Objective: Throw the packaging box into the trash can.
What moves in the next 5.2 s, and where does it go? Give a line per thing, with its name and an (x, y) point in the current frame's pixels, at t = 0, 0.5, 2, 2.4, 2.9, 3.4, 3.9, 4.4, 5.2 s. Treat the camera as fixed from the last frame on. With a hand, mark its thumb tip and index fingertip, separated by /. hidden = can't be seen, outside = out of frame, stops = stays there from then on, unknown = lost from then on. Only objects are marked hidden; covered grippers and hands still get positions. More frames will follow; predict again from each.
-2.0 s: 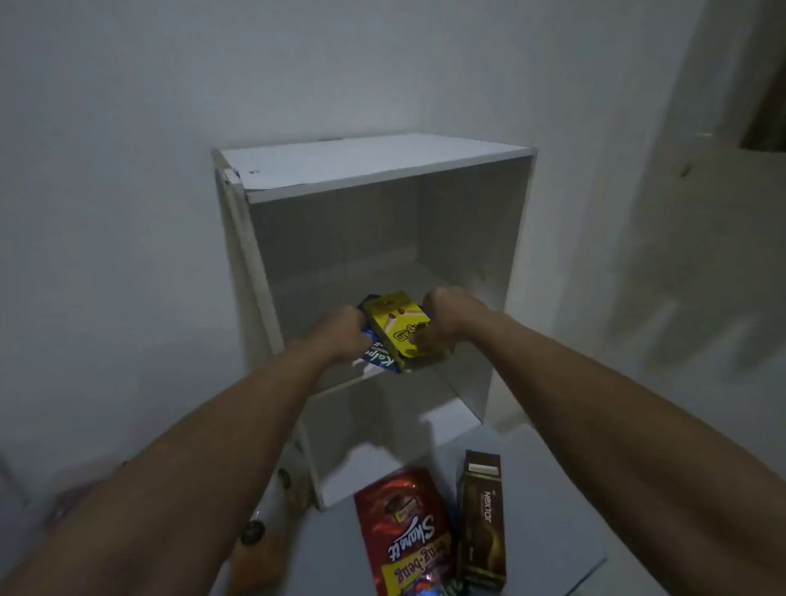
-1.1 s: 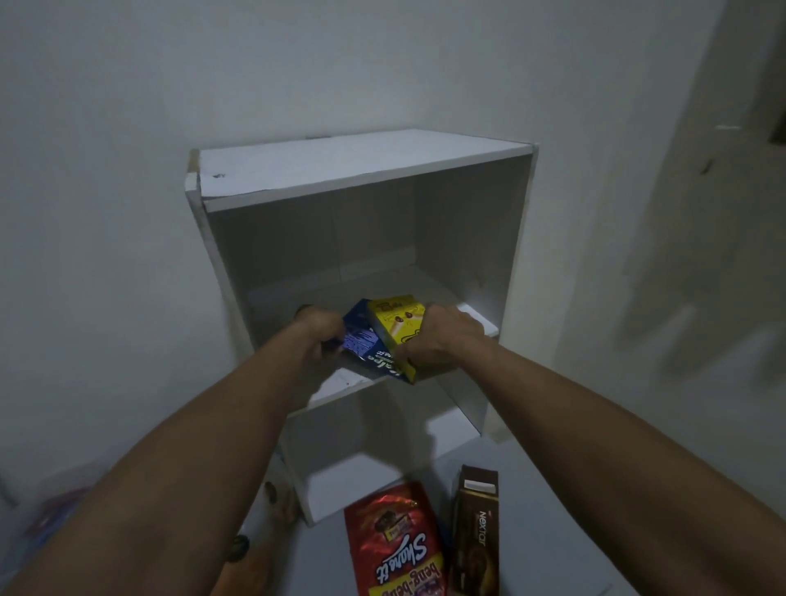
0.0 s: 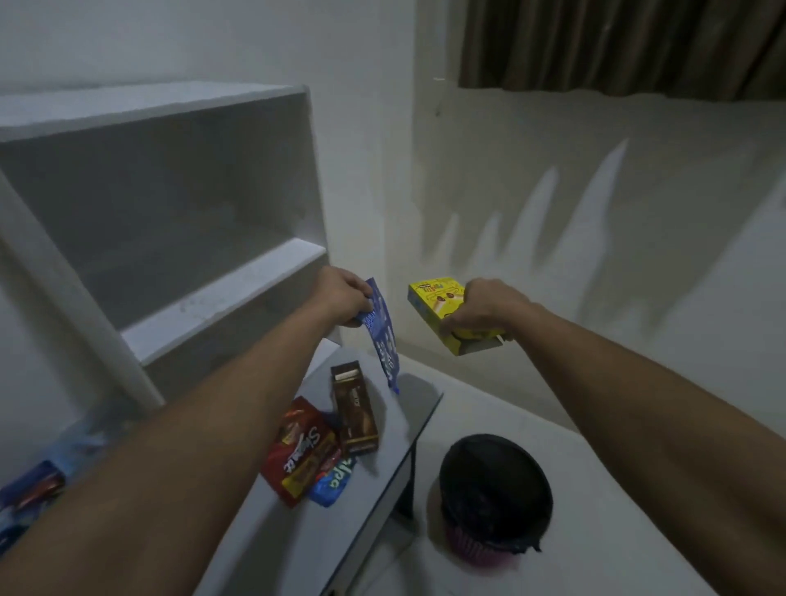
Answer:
yellow snack box: (450, 313) (540, 380) (507, 486) hidden hidden hidden hidden hidden hidden
blue Kalpa snack pouch: (382, 334) (469, 408) (471, 500) (489, 521) stops
red Beng-Beng pouch and blue pouch bunch: (301, 452) (301, 452) (301, 452) (301, 452) (301, 452) (306, 451) (303, 447) (364, 406) (488, 435)
brown Nextar box: (354, 407) (354, 407) (354, 407) (354, 407) (354, 407) (359, 406) (353, 406) (409, 369) (529, 431)
left hand: (370, 307)/(374, 299) (486, 377)/(490, 367) (494, 466)/(482, 458) (502, 388)/(484, 375) (379, 377)/(365, 371) (293, 448)/(279, 465) (298, 450)/(296, 457) (351, 391)/(345, 365) (492, 414)/(486, 399)
right hand: (440, 329)/(466, 308) (536, 392)/(553, 380) (513, 464)/(530, 458) (509, 389)/(525, 378) (407, 367)/(423, 353) (333, 434)/(358, 401) (334, 446)/(352, 404) (403, 395)/(414, 365) (527, 440)/(539, 419)

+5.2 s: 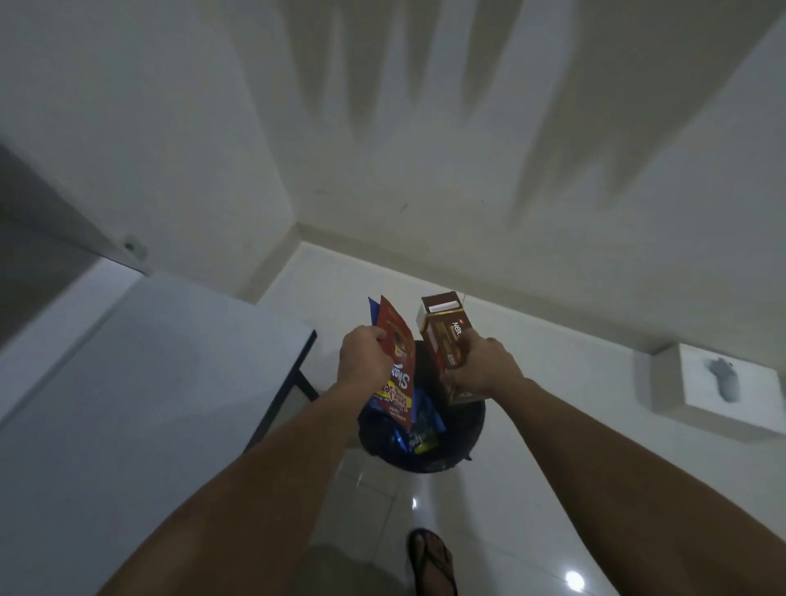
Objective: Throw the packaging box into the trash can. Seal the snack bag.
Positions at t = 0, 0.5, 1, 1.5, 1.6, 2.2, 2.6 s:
red Beng-Beng pouch and blue pouch bunch: (394, 364) (399, 396) (405, 411) (421, 423) stops
brown Nextar box: (450, 345) (446, 388) (429, 406) (403, 430) stops
left hand: (385, 352)/(379, 328) (399, 386)/(396, 377) (401, 404)/(396, 390) (395, 362)/(380, 341) (389, 350)/(372, 330) outside outside
right hand: (438, 378)/(457, 340) (438, 410)/(453, 380) (428, 403)/(445, 387) (421, 355)/(439, 330) (411, 342)/(429, 313) (43, 357)/(109, 280) outside

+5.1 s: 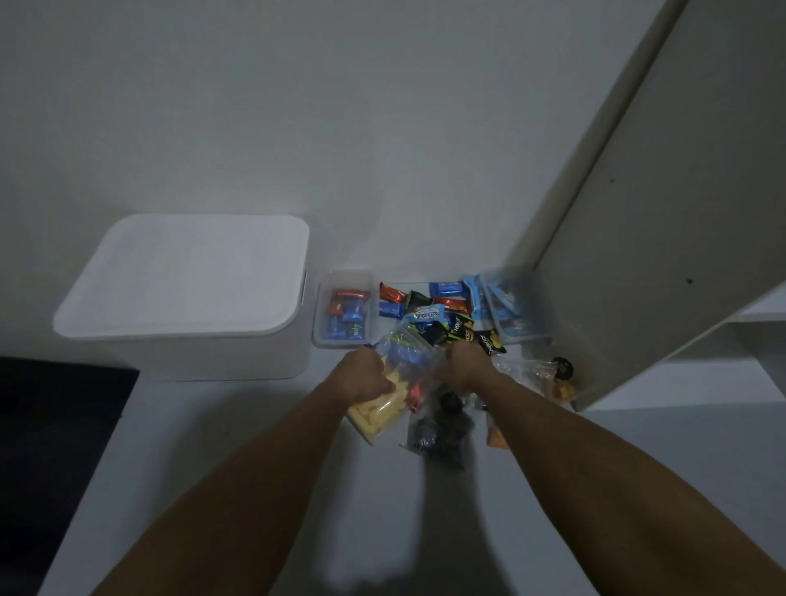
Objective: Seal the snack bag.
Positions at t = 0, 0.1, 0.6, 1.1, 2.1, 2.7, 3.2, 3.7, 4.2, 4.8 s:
clear zip bag of yellow snack sticks: (386, 393) (385, 391) (373, 403) (369, 415) (370, 415) (372, 389) (361, 362) (364, 354) stops
left hand: (394, 385)/(382, 375) (394, 385)/(381, 376) (386, 360)/(379, 374) (355, 380)/(357, 382) (341, 407)/(343, 421) (324, 363)/(321, 340) (333, 317)/(328, 308) (345, 303)/(339, 297) (343, 296)/(340, 293) (345, 292)/(344, 286)
right hand: (440, 369)/(446, 372) (438, 368)/(444, 372) (431, 370)/(431, 374) (381, 378)/(387, 376) (385, 358)/(380, 354) (378, 330)/(365, 329) (373, 316)/(372, 314) (377, 297)/(375, 298) (375, 290)/(375, 291) (368, 286)/(370, 288)

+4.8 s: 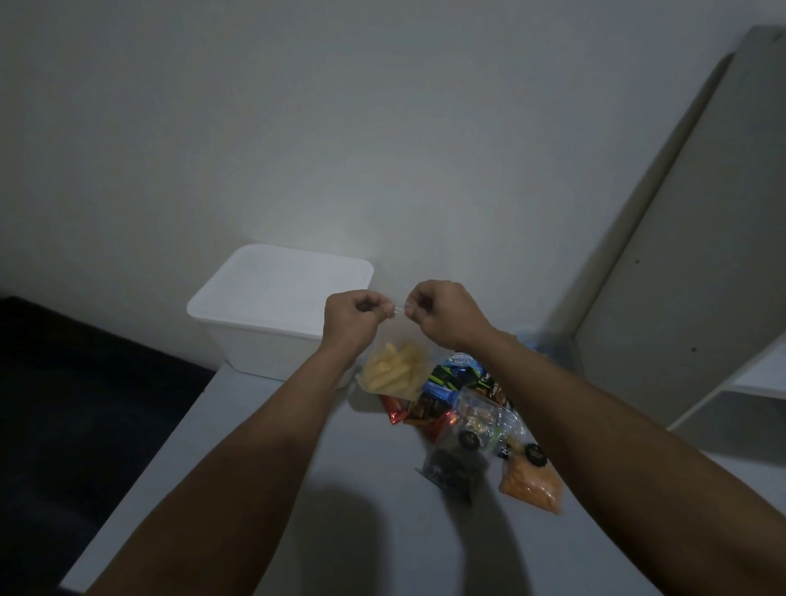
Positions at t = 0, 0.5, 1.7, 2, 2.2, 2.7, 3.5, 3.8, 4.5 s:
clear zip bag of yellow snack sticks: (397, 355) (391, 354) (393, 346) (392, 339) (394, 341) (401, 347) (403, 350) (398, 345) (396, 339)
left hand: (389, 310)/(390, 305) (384, 305)/(384, 306) (392, 304)/(386, 297) (389, 296)/(385, 290) (396, 296)/(392, 292) (403, 300)/(399, 296) (406, 303)/(404, 301) (396, 288)/(396, 291) (378, 277)/(363, 278)
right hand: (408, 308)/(409, 310) (422, 317)/(419, 316) (443, 311)/(433, 302) (441, 306)/(433, 300) (423, 304)/(423, 303) (421, 303)/(424, 302) (418, 303)/(421, 305) (423, 306)/(428, 306) (433, 308)/(439, 300)

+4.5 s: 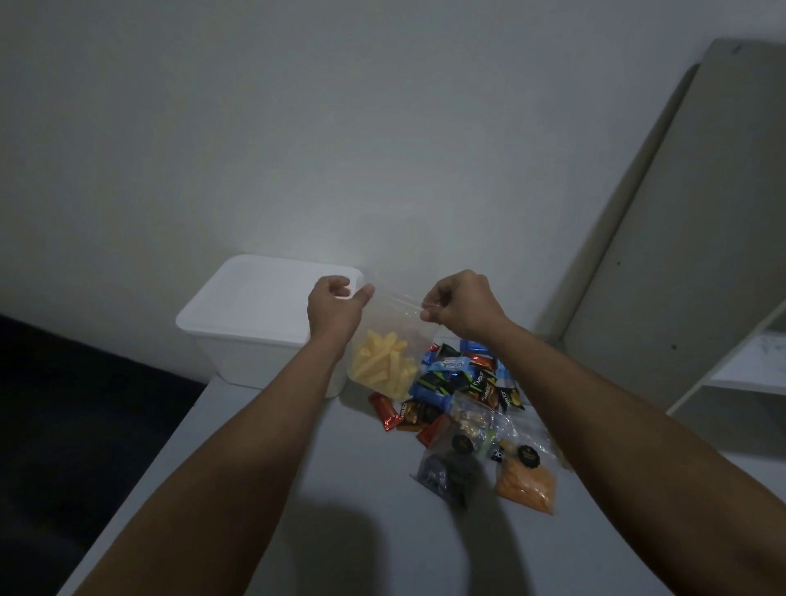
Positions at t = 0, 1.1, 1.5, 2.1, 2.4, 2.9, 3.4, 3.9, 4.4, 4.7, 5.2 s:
clear zip bag of yellow snack sticks: (387, 345) (399, 347) (393, 355) (388, 357) (398, 357) (387, 406) (382, 404) (394, 397) stops
left hand: (367, 284)/(353, 286) (394, 310)/(398, 312) (396, 318)/(405, 319) (379, 309)/(386, 313) (389, 323)/(389, 328) (365, 369)/(363, 369) (356, 376)/(355, 372) (393, 381)/(396, 374) (454, 419)/(454, 425) (458, 416)/(463, 423) (465, 404)/(463, 428)
right hand: (423, 314)/(428, 305) (425, 308)/(420, 312) (416, 310)/(416, 317) (430, 326)/(424, 329) (429, 330)/(420, 332) (412, 366)/(421, 370) (425, 376)/(417, 350) (469, 385)/(464, 378) (489, 413)/(495, 412) (488, 412)/(486, 415) (479, 426)/(473, 423)

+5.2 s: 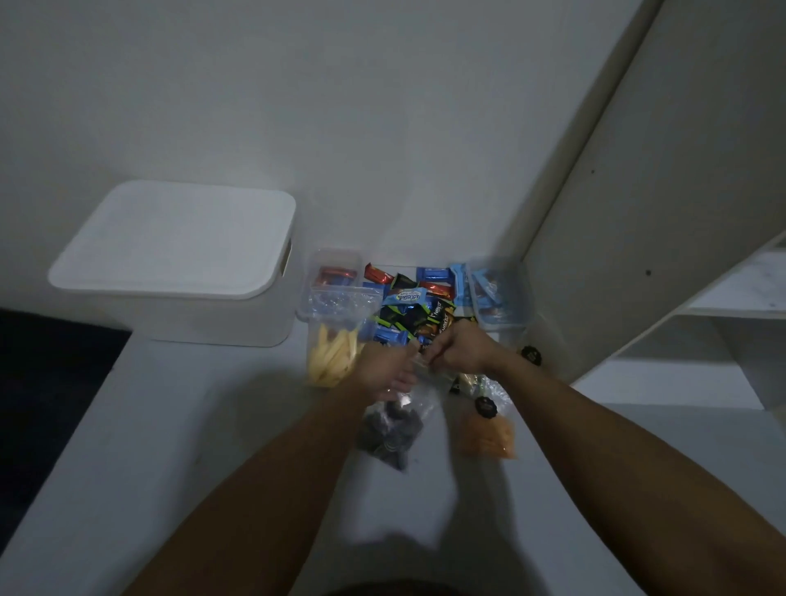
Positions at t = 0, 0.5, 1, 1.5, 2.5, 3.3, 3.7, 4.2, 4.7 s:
clear zip bag of dark snacks: (398, 415) (405, 371) (401, 328) (405, 309) (400, 300) (391, 293) (384, 279) (392, 284) (399, 297)
left hand: (418, 346)/(416, 371) (387, 366)/(387, 376) (396, 300)/(376, 304) (381, 278)/(381, 268) (389, 246)/(386, 241) (385, 230)/(383, 228) (368, 225)/(365, 222) (391, 230)/(384, 230) (388, 239)/(382, 235)
right hand: (434, 367)/(428, 364) (417, 337)/(410, 341) (434, 281)/(419, 283) (431, 264)/(431, 251) (414, 246)/(423, 213) (417, 249)/(428, 204) (418, 241)/(432, 191) (409, 240)/(412, 216) (406, 241)/(405, 240)

